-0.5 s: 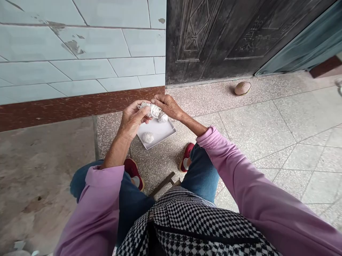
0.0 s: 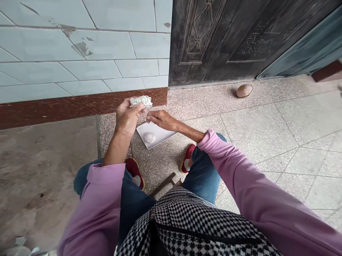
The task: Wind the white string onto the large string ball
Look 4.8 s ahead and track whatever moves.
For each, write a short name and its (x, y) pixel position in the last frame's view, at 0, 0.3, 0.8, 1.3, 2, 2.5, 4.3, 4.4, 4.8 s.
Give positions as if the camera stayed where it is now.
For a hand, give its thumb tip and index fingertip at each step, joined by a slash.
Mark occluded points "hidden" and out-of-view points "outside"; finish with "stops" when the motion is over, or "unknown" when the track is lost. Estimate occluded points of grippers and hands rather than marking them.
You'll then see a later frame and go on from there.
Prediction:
large white string ball: (141, 102) (145, 105) (147, 102) (153, 111) (144, 105) (153, 109) (88, 97) (113, 100) (133, 99)
small white string ball: (150, 138) (150, 138) (150, 138) (150, 138) (152, 138) (158, 138) (155, 140) stops
left hand: (144, 103)/(135, 100) (153, 109)/(146, 105) (149, 103)/(137, 103) (153, 111)/(149, 107) (150, 108)/(140, 104) (151, 107)/(145, 105) (95, 100)/(82, 95) (119, 99)/(109, 96) (137, 99)/(131, 104)
right hand: (144, 118)/(149, 123) (143, 99)/(153, 108) (149, 105)/(155, 112) (148, 95)/(157, 104) (139, 111)/(152, 117) (144, 99)/(159, 106) unknown

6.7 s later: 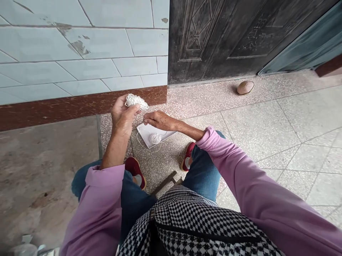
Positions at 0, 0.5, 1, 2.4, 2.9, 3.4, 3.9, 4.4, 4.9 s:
large white string ball: (137, 102) (151, 108) (141, 102) (155, 112) (138, 101) (151, 111) (138, 101) (149, 111) (138, 103)
left hand: (142, 104)/(132, 98) (151, 113)/(147, 106) (143, 104)/(133, 102) (155, 116)/(151, 109) (138, 102)/(134, 101) (154, 114)/(149, 106) (140, 102)/(133, 99) (153, 113)/(148, 108) (141, 105)/(132, 101)
right hand: (143, 121)/(149, 126) (147, 98)/(157, 105) (144, 107)/(151, 114) (152, 90)/(163, 100) (140, 115)/(146, 119) (145, 95)/(158, 102) (141, 107)/(150, 113) (139, 102)/(154, 109) (145, 113)/(153, 117)

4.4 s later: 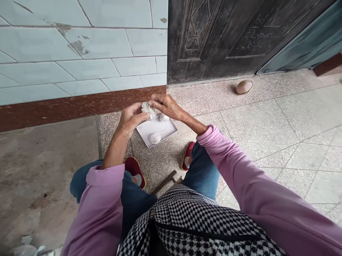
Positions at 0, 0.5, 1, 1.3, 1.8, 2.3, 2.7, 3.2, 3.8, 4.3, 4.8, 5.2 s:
large white string ball: (149, 110) (138, 102) (147, 109) (146, 107) (22, 85) outside (107, 91) (142, 100) (150, 111) (142, 100) (154, 108) (153, 107)
small white string ball: (155, 138) (155, 138) (151, 141) (151, 141) (150, 136) (147, 126) (161, 133) (166, 131) stops
left hand: (153, 113)/(148, 107) (141, 104)/(132, 101) (151, 112)/(142, 106) (144, 109)/(141, 103) (6, 86)/(34, 89) outside (107, 93)/(103, 98) (145, 102)/(139, 98) (151, 114)/(148, 103) (146, 104)/(134, 97) (155, 107)/(153, 100) (154, 110)/(147, 101)
right hand: (138, 101)/(154, 108) (145, 113)/(152, 116) (140, 102)/(154, 107) (139, 98)/(156, 104) (172, 87)/(175, 93) (220, 64)/(212, 74) (211, 80)/(208, 77) (144, 117)/(145, 117) (141, 97)/(157, 107) (148, 109)/(152, 115) (145, 92)/(159, 102) (149, 94)/(160, 103)

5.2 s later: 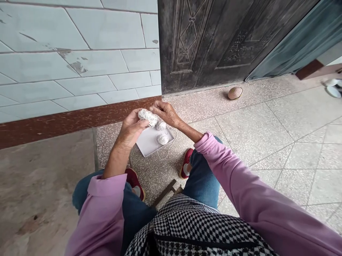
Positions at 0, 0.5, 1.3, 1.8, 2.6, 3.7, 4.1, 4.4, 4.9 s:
large white string ball: (149, 117) (137, 112) (139, 114) (145, 120) (138, 114) (138, 113) (154, 124) (153, 123) (133, 113)
left hand: (149, 121)/(143, 112) (143, 113)/(131, 110) (140, 115)/(135, 110) (151, 123)/(139, 116) (144, 117)/(134, 113) (146, 115)/(130, 114) (155, 126)/(150, 121) (151, 126)/(148, 117) (137, 115)/(126, 111)
right hand: (145, 106)/(155, 113) (139, 124)/(145, 128) (140, 115)/(148, 121) (142, 105)/(154, 115) (137, 120)/(146, 126) (139, 117)/(151, 123) (138, 110)/(156, 113) (140, 109)/(152, 113) (145, 123)/(149, 127)

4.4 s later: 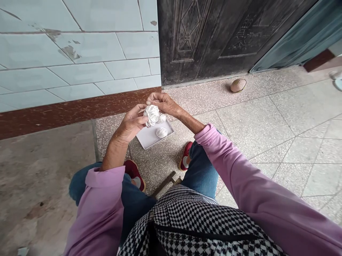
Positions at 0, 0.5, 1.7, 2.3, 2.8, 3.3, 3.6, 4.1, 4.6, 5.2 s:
large white string ball: (152, 114) (131, 103) (139, 107) (129, 107) (139, 109) (130, 108) (137, 111) (150, 117) (131, 105) (148, 113)
left hand: (150, 117)/(147, 109) (135, 106)/(124, 102) (135, 103)/(137, 100) (129, 107)/(124, 100) (143, 109)/(139, 106) (133, 107)/(127, 103) (143, 114)/(136, 106) (152, 121)/(149, 113) (134, 106)/(126, 102) (151, 119)/(144, 109)
right hand: (139, 100)/(151, 104) (144, 115)/(148, 119) (136, 113)/(148, 118) (165, 104)/(161, 106) (137, 115)/(137, 105) (139, 115)/(146, 119) (138, 112)/(148, 116) (141, 105)/(151, 108) (140, 119)/(145, 124) (144, 98)/(155, 107)

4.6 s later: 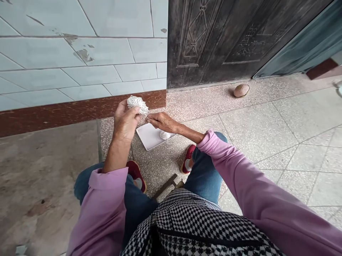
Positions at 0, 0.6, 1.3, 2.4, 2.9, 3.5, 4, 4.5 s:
large white string ball: (137, 106) (154, 115) (140, 110) (93, 92) (4, 115) (124, 106) (139, 106) (154, 115)
left hand: (141, 107)/(133, 103) (157, 120)/(150, 110) (150, 112)/(135, 108) (87, 97)/(89, 93) (2, 114)/outside (126, 108)/(117, 109) (147, 106)/(132, 104) (153, 114)/(150, 110)
right hand: (146, 120)/(149, 125) (151, 100)/(161, 108) (141, 116)/(152, 121) (151, 126)/(155, 126) (201, 96)/(206, 97) (139, 120)/(139, 115) (137, 113)/(147, 121) (147, 101)/(157, 108)

